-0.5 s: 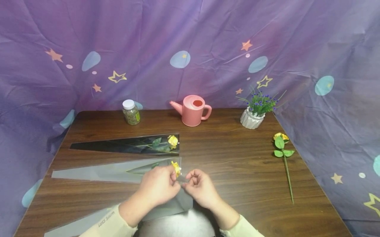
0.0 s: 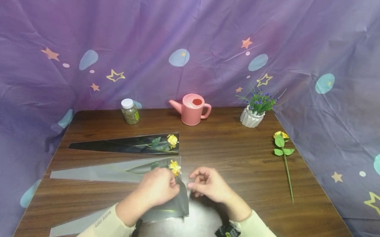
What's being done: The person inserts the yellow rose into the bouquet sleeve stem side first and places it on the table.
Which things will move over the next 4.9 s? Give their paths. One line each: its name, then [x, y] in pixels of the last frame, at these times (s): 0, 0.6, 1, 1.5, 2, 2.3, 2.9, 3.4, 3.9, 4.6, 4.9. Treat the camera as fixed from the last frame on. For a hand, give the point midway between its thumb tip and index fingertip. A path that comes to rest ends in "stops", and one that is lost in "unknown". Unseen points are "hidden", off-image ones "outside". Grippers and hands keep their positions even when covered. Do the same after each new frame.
yellow rose with stem: [284, 154] [282, 149] [281, 147] [274, 143] [249, 132] [245, 137] [223, 155] [205, 164] [195, 172] [190, 172] [187, 174]
translucent bouquet sleeve: [118, 213] [116, 212] [117, 210] [116, 210] [117, 209] [116, 210] [117, 210] [121, 205] [122, 203] [118, 203] [117, 202]
left hand: [179, 186] [181, 185] [180, 184] [180, 184] [180, 182] [180, 181] [180, 179] [185, 175] [187, 172] stops

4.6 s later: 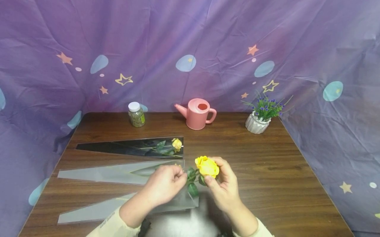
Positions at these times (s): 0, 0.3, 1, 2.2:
yellow rose with stem: [194, 176] [191, 178] [185, 185] [182, 206]
translucent bouquet sleeve: [122, 205] [121, 204] [121, 201] [125, 197]
left hand: [189, 177] [189, 175] [190, 172] [193, 191]
right hand: [213, 165] [207, 168] [200, 174] [194, 190]

